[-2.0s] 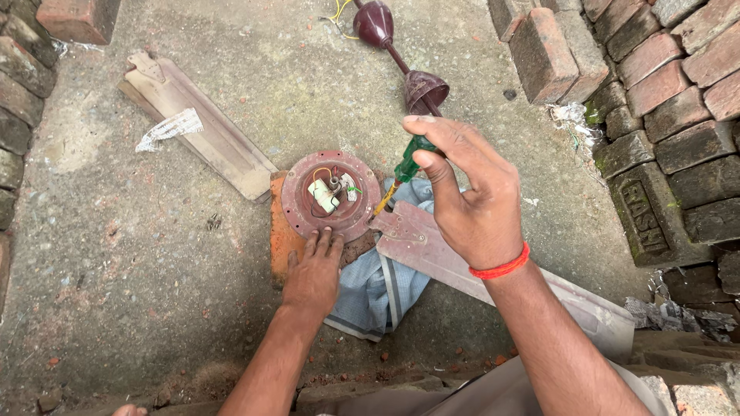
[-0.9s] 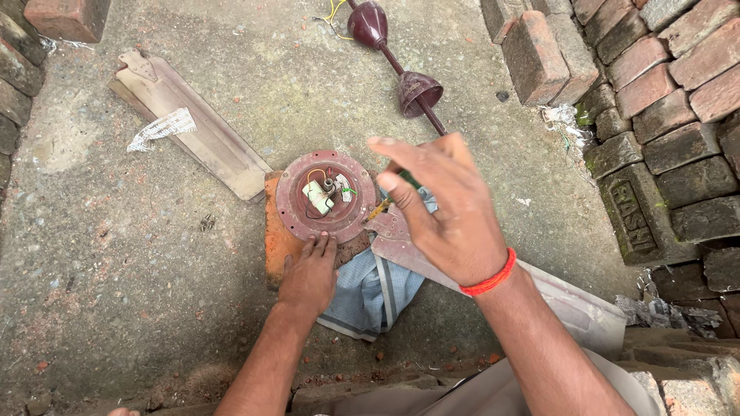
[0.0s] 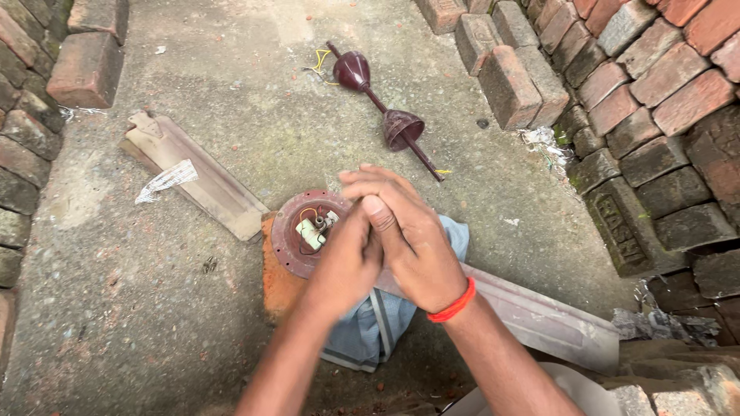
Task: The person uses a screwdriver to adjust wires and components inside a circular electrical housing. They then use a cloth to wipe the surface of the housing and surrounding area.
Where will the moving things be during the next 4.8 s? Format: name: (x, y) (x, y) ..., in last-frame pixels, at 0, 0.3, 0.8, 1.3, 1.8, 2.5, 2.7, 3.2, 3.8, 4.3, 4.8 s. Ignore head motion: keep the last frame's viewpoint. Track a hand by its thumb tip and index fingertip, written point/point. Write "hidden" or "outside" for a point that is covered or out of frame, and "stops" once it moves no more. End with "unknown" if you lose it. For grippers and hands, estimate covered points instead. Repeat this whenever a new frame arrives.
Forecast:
green-handled screwdriver: hidden hidden (359, 219) (369, 215) (376, 202) (376, 205) (368, 203) (370, 206) (364, 205) (360, 204) (358, 207)
left hand: (386, 222)/(390, 200) (391, 220)/(375, 175) (366, 233)/(365, 209) (323, 205)/(329, 186) (382, 213)/(372, 182) (372, 211)/(378, 174) (375, 219)/(369, 185) (380, 214)/(378, 198) (382, 207)/(388, 162) (379, 206)/(357, 175) (373, 206)/(387, 184)
right hand: (367, 202)/(343, 192) (370, 213)/(354, 188) (358, 220)/(343, 187) (364, 224)/(352, 185) (384, 214)/(378, 178) (374, 231)/(367, 208) (369, 228)/(364, 200) (367, 229)/(367, 229) (367, 221)/(363, 212) (365, 225)/(360, 211) (362, 230)/(356, 213)

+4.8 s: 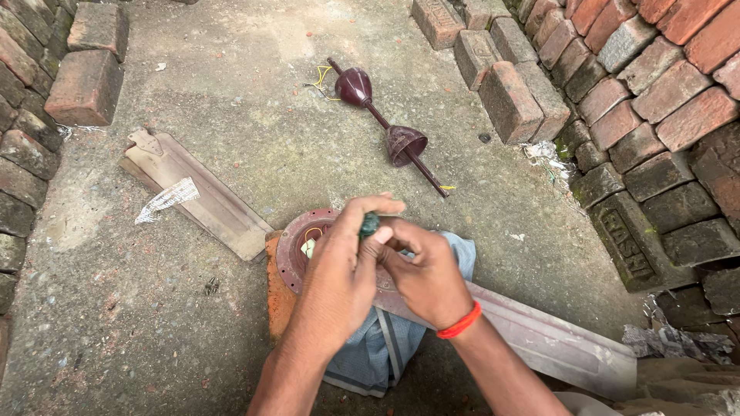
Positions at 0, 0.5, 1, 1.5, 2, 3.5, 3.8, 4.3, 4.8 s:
green-handled screwdriver: (369, 229) (373, 225) (378, 225) (379, 226) (385, 222) (393, 234) (388, 225) (383, 226) (387, 230)
left hand: (385, 229)/(399, 206) (392, 235)/(382, 198) (395, 235)/(389, 199) (395, 235)/(388, 199) (384, 234)/(397, 198) (404, 243)/(398, 215) (388, 236)/(390, 207) (390, 235)/(398, 209) (403, 244)/(398, 212)
right hand: (372, 251)/(366, 234) (380, 246)/(377, 227) (384, 244)/(379, 226) (384, 244)/(381, 228) (384, 246)/(384, 220) (391, 252)/(382, 231) (389, 247)/(379, 226) (383, 248)/(378, 235) (378, 250)/(376, 235)

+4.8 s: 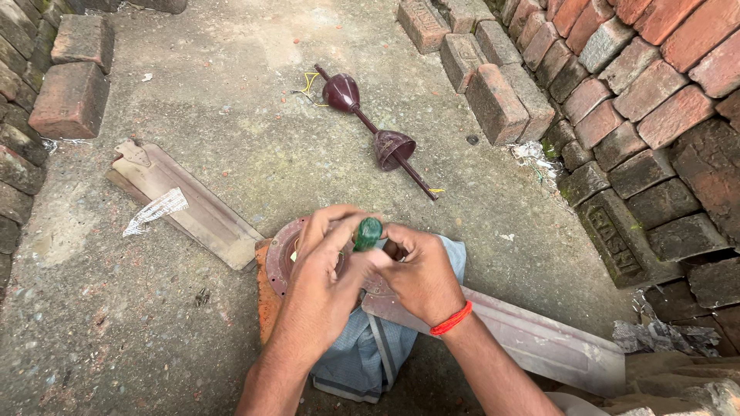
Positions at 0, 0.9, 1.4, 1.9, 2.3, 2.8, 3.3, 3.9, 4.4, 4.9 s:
left hand: (381, 252)/(375, 220) (368, 245)/(381, 216) (383, 254)/(388, 209) (376, 250)/(382, 218) (377, 245)/(387, 219) (384, 250)/(385, 213) (383, 257)/(374, 207) (398, 260)/(381, 226) (378, 256)/(373, 211) (369, 251)/(368, 204)
right hand: (359, 258)/(357, 243) (364, 262)/(356, 258) (368, 272)/(365, 263) (375, 268)/(368, 256) (377, 268)/(368, 259) (377, 267)/(374, 202) (368, 268)/(362, 255) (365, 273)/(358, 262) (363, 263)/(366, 249) (358, 262)/(359, 245)

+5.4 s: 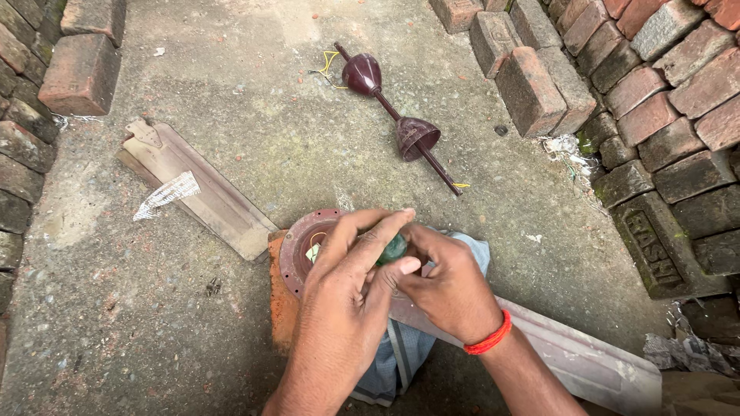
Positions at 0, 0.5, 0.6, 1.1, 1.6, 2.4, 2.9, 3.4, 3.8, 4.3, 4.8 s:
green-handled screwdriver: (391, 251) (387, 243) (389, 243) (392, 250) (395, 249) (400, 250) (398, 247) (395, 254) (397, 250) (412, 247) (401, 250)
left hand: (410, 267)/(408, 210) (386, 263)/(395, 208) (395, 254)/(398, 205) (404, 260)/(400, 209) (419, 265)/(410, 219) (427, 268)/(415, 220) (417, 258)/(412, 206) (422, 265)/(404, 221) (412, 267)/(406, 227) (426, 269)/(414, 205) (414, 262)/(421, 234)
right hand: (393, 269)/(389, 235) (392, 277)/(383, 255) (394, 272)/(394, 254) (400, 280)/(388, 256) (405, 271)/(396, 254) (408, 279)/(396, 256) (406, 276)/(394, 246) (401, 273)/(394, 242) (395, 274)/(390, 244) (382, 263)/(387, 212) (369, 266)/(382, 229)

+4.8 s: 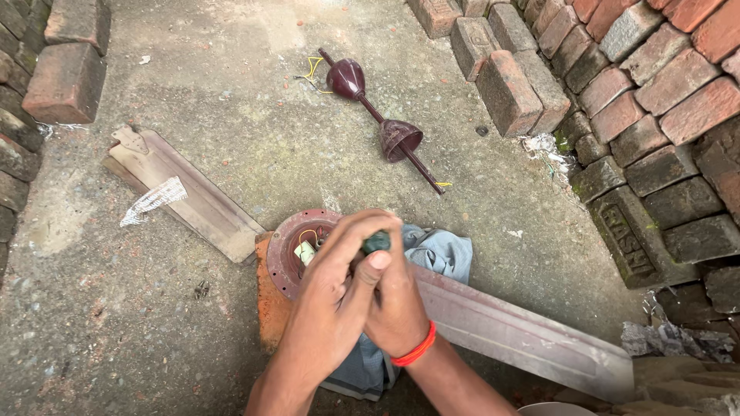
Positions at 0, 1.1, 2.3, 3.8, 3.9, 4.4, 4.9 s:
green-handled screwdriver: (375, 244) (355, 243) (341, 247) (333, 240) (336, 240) (328, 237) (334, 233)
left hand: (384, 254)/(391, 227) (378, 266)/(379, 222) (371, 241)/(357, 201) (349, 231)/(334, 228) (354, 233)/(339, 229) (346, 238)/(337, 207) (345, 250)/(331, 217)
right hand: (345, 260)/(357, 225) (338, 265)/(331, 241) (361, 276)/(339, 251) (331, 275)/(327, 241) (337, 278)/(327, 248) (337, 266)/(326, 244) (338, 260)/(330, 236)

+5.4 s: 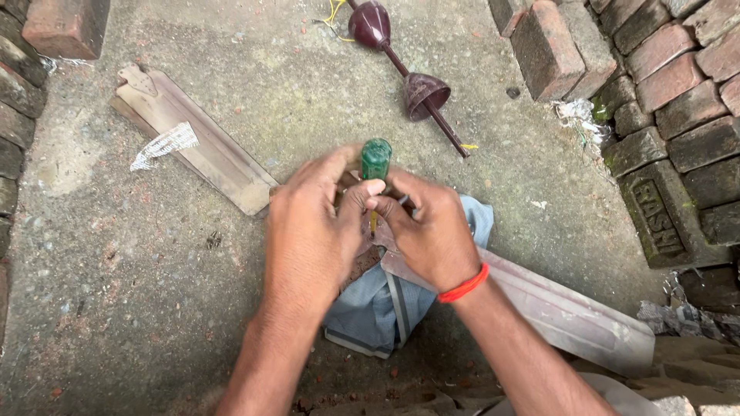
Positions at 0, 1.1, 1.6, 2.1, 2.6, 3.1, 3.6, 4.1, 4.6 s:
green-handled screwdriver: (373, 179) (393, 174) (419, 166) (422, 164) (418, 167) stops
left hand: (371, 189)/(361, 150) (380, 184)/(372, 144) (381, 196)/(381, 152) (382, 199)/(382, 159) (383, 200)/(384, 159) (398, 198)/(397, 155) (412, 199)/(405, 146) (434, 179)/(424, 135) (430, 175)/(417, 149)
right hand: (371, 204)/(368, 173) (384, 193)/(380, 167) (416, 176)/(417, 147) (417, 176)/(421, 143) (416, 181)/(421, 132) (410, 182)/(410, 148) (413, 188)/(409, 144) (414, 196)/(409, 164) (412, 195)/(406, 180)

